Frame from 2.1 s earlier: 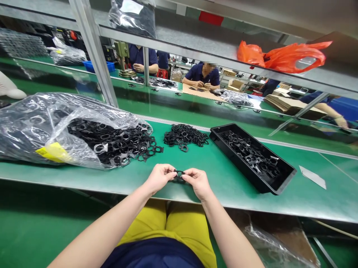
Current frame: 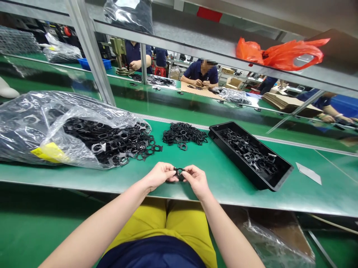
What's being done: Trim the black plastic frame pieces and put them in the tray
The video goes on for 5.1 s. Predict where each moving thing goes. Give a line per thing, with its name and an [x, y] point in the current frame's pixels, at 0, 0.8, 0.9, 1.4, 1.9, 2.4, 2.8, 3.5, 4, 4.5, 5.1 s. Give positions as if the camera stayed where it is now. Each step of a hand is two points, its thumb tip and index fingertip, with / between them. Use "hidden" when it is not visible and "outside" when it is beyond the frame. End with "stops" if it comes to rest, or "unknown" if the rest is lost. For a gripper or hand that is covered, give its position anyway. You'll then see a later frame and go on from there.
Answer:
black plastic frame piece: [179, 174] [180, 173] [180, 172] [180, 172] [181, 172] [181, 173] [181, 172] [181, 172] [179, 171] [179, 174] [192, 166]
left hand: [181, 173]/[177, 175] [182, 172]/[179, 172] [181, 171]/[179, 172] [183, 171]/[178, 172] [181, 170]/[176, 171] [181, 174]/[180, 173] [182, 171]/[180, 170] [180, 170]/[178, 169] [178, 168]/[176, 167] [181, 169]/[179, 172] [176, 166]/[175, 169]
right hand: [182, 172]/[184, 173] [184, 172]/[186, 173] [184, 172]/[186, 172] [184, 173]/[186, 172] [184, 173]/[186, 172] [184, 173]/[184, 171] [185, 172]/[186, 172] [184, 172]/[186, 171] [181, 174]/[183, 172] [181, 172]/[183, 173] [195, 167]/[197, 165]

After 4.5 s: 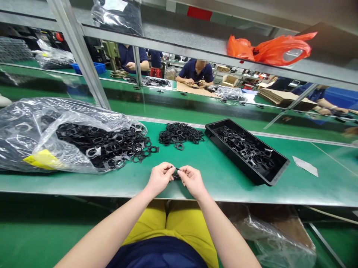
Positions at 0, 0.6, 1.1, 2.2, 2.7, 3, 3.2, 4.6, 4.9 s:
black plastic frame piece: [176, 173] [187, 165] hidden hidden hidden hidden hidden hidden hidden
left hand: [177, 169]/[175, 172] [172, 166]/[171, 169] [156, 153]/[160, 154] [175, 166]/[178, 163] [174, 167]/[177, 165] [173, 166]/[176, 162] [174, 167]/[177, 162] [175, 168]/[175, 164] [174, 169]/[176, 168]
right hand: [177, 172]/[179, 173] [191, 166]/[193, 164] [194, 150]/[196, 146] [178, 167]/[180, 172] stops

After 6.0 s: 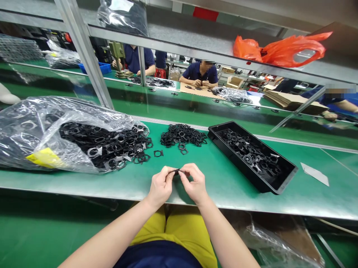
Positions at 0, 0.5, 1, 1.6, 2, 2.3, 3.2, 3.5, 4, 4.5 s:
left hand: [173, 173]/[177, 172] [172, 174]/[176, 172] [172, 173]/[174, 172] [172, 173]/[175, 170] [173, 173]/[175, 171] [174, 173]/[177, 168] [170, 167]/[170, 167] [170, 172]/[173, 169] [171, 172]/[173, 171] [171, 174]/[172, 174]

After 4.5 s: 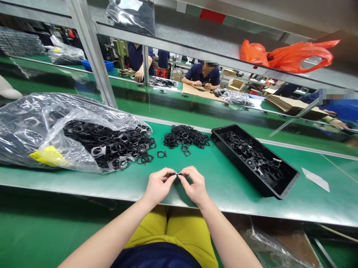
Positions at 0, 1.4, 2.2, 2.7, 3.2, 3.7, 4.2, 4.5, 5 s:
left hand: [175, 177]/[176, 176] [178, 176]/[178, 174] [178, 173]/[175, 173] [177, 173]/[176, 171] [182, 172]/[178, 171] [181, 174]/[180, 171] stops

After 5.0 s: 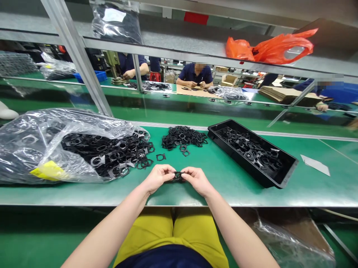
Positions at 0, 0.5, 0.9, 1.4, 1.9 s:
right hand: [181, 175]/[181, 176] [182, 175]/[182, 174] stops

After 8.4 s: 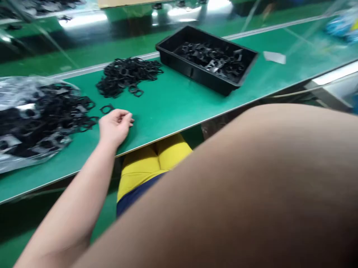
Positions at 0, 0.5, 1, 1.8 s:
black plastic frame piece: [107, 109] [107, 109] [107, 109] [115, 97]

